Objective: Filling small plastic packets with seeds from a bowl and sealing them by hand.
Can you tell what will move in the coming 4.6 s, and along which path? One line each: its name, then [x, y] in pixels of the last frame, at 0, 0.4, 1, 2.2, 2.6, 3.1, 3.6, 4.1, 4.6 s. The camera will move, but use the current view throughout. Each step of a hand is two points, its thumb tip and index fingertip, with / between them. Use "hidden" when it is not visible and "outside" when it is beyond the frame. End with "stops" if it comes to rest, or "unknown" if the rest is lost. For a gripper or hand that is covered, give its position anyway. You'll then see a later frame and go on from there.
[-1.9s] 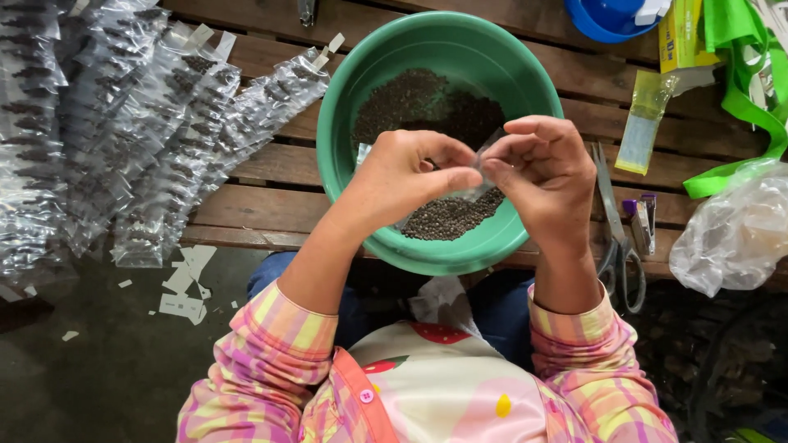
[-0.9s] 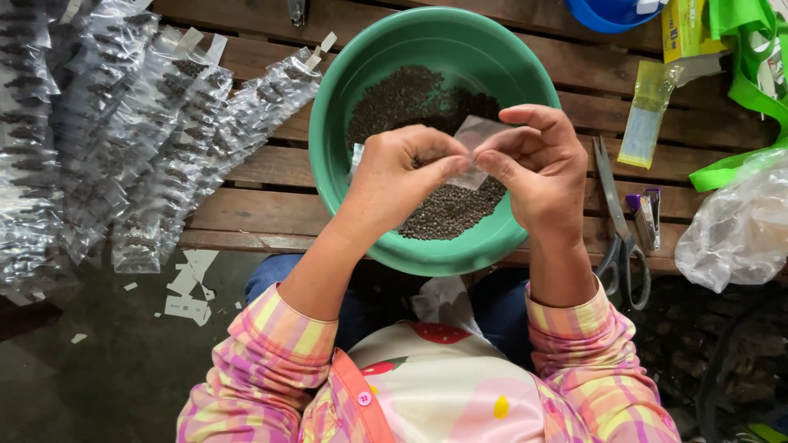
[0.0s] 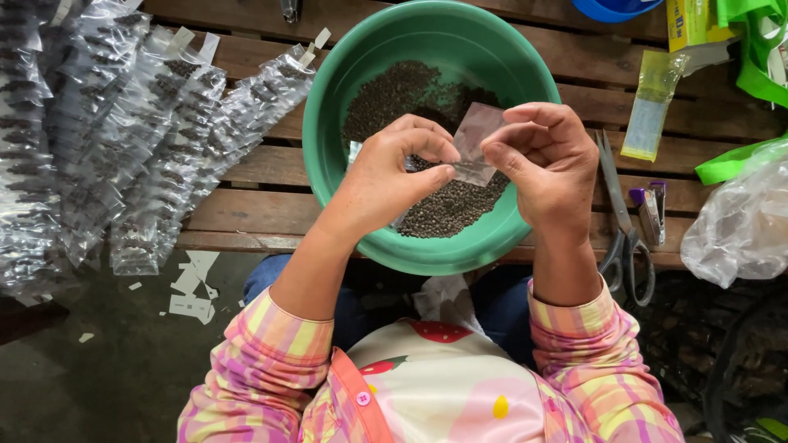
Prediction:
small clear plastic packet: [477, 144] [474, 145] [470, 147] [441, 117] [448, 134] [468, 171] [469, 170] [468, 160] [484, 140]
left hand: [449, 174]/[456, 162] [453, 172]/[456, 162] [455, 175]/[458, 160] [426, 130]/[419, 132] [428, 142]/[426, 139] [445, 176]/[446, 169] [446, 176]/[449, 169] [460, 171]/[463, 151] [461, 154]/[475, 147]
right hand: [484, 146]/[512, 113] [480, 147]/[506, 117] [474, 150]/[497, 127] [457, 199]/[455, 193] [473, 170]/[470, 174] [500, 164]/[505, 154] [491, 175]/[490, 157] [473, 158]/[472, 156] [488, 138]/[528, 136]

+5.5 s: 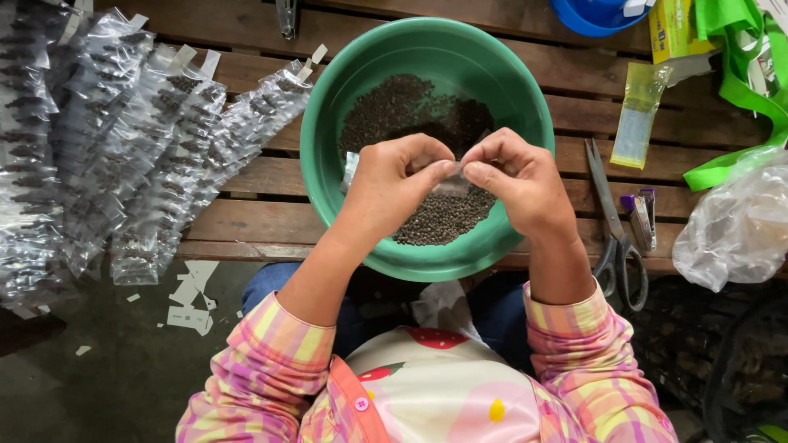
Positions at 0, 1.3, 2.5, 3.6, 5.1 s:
small clear plastic packet: [456, 177] [467, 178] [455, 109] stops
small clear plastic packet: hidden hidden hidden [420, 146] [438, 181]
left hand: [448, 168]/[450, 160] [455, 159]/[454, 165] [382, 109]/[386, 120] [413, 142]/[416, 139] [448, 183]/[441, 178]
right hand: [469, 167]/[468, 161] [468, 166]/[478, 188] [407, 182]/[418, 168] [435, 159]/[449, 112] [446, 182]/[445, 178]

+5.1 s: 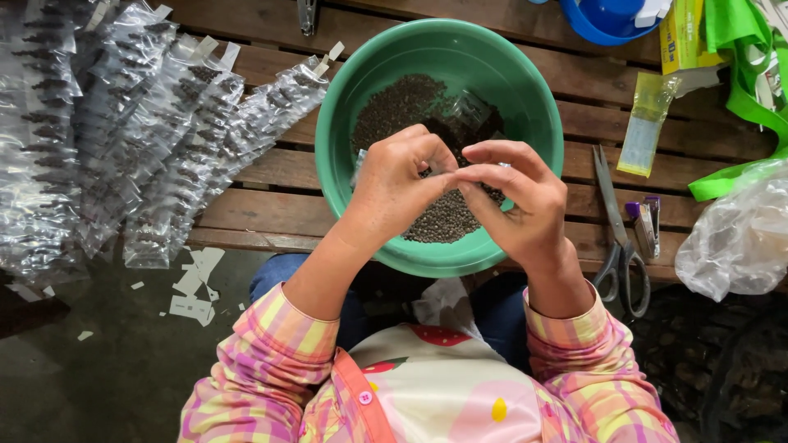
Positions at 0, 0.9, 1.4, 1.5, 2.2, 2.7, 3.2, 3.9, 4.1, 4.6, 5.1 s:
small clear plastic packet: [451, 177] [474, 171] [476, 186] [475, 185] [459, 166] [465, 173] [459, 169] [457, 163] [457, 165] [461, 162] [467, 167]
left hand: [459, 180]/[453, 175] [465, 154]/[476, 147] [479, 168]/[477, 170] [479, 170]/[475, 170] [440, 151]/[447, 157] [451, 159]/[451, 172] [465, 169]/[461, 168] [450, 160]/[451, 161] [451, 160]/[450, 161] [444, 157]/[450, 160] [450, 161]/[451, 166]
right hand: [458, 177]/[458, 174] [484, 168]/[466, 181] [464, 206]/[461, 193] [469, 202]/[466, 190] [458, 220]/[455, 220] [484, 170]/[484, 163] [467, 179]/[472, 166] [466, 220]/[478, 216] [465, 222]/[476, 222] [446, 219]/[450, 213] [498, 174]/[501, 166]

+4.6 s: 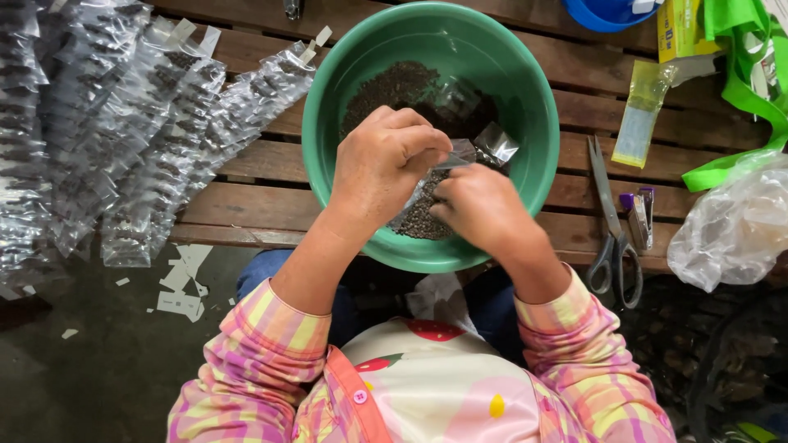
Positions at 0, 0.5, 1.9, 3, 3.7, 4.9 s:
small clear plastic packet: [456, 154] [462, 159] [457, 170] [490, 130] [479, 137] [473, 127]
left hand: [438, 148]/[444, 152] [444, 152]/[445, 158] [465, 195]/[473, 164] [451, 163]/[459, 147] [457, 159]/[458, 169] [461, 166]/[462, 160]
right hand: [439, 212]/[444, 205] [494, 166]/[497, 158] [475, 172]/[480, 176] [502, 149]/[543, 89] [487, 153]/[519, 98] [481, 148]/[508, 98]

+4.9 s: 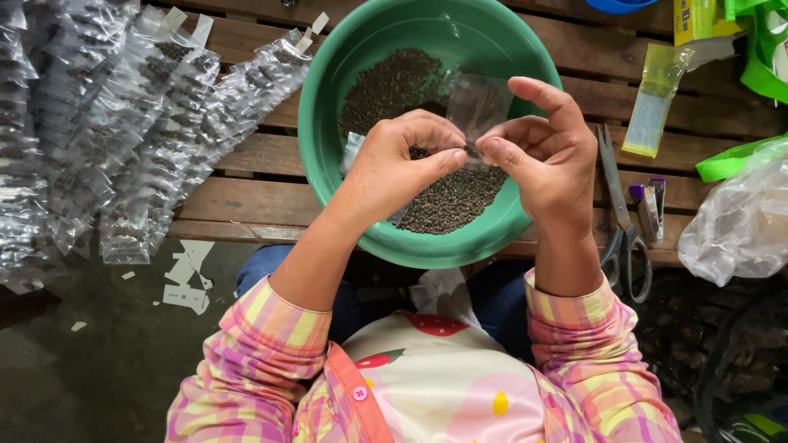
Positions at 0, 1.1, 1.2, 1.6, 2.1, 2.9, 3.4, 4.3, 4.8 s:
small clear plastic packet: [477, 117] [468, 113] [468, 112] [476, 115] [453, 112] [467, 126] [483, 147] [481, 153] [478, 142]
left hand: [463, 158]/[465, 152] [464, 154]/[464, 156] [464, 154]/[464, 156] [463, 149]/[460, 151] [432, 115]/[432, 111] [442, 132]/[441, 128] [455, 162]/[460, 155] [457, 163]/[462, 159] [462, 154]/[471, 147]
right hand: [484, 139]/[513, 86] [476, 142]/[500, 89] [477, 142]/[501, 91] [475, 141]/[508, 102] [454, 173]/[452, 158] [447, 203]/[455, 202] [529, 146]/[534, 139] [511, 152]/[512, 146] [481, 146]/[523, 122]

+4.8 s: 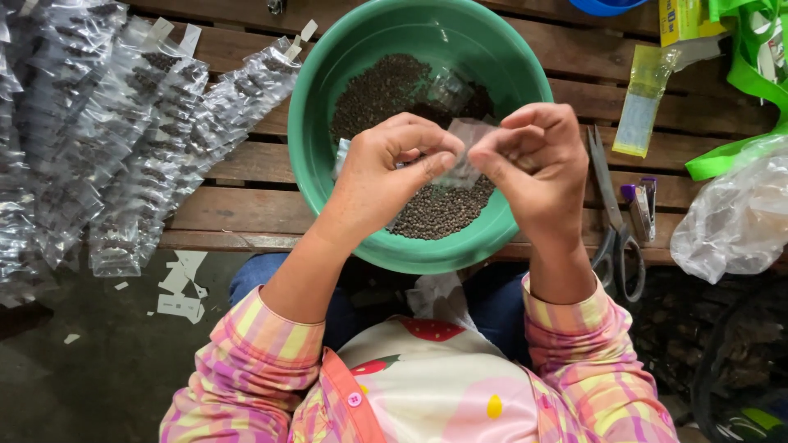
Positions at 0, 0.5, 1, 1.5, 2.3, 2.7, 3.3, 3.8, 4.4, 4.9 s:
small clear plastic packet: [465, 151] [479, 137] [467, 124] [461, 161] [477, 160] [472, 169] [462, 117] [452, 106] stops
small clear plastic packet: hidden hidden hidden hidden hidden hidden hidden hidden [404, 160] [433, 188]
left hand: [453, 160]/[462, 153] [453, 148]/[468, 144] [450, 140]/[461, 122] [453, 149]/[459, 136] [464, 159]/[468, 164] [462, 156]/[469, 163] [391, 102]/[401, 108] [372, 85]/[385, 73] [399, 120]/[403, 77] [454, 166]/[450, 157]
right hand: [472, 152]/[512, 127] [480, 139]/[528, 125] [470, 148]/[483, 135] [472, 151]/[479, 144] [500, 144]/[493, 142] [468, 159]/[477, 163] [477, 117]/[475, 108] [375, 171]/[383, 133] [413, 149]/[411, 148] [453, 174]/[455, 139]

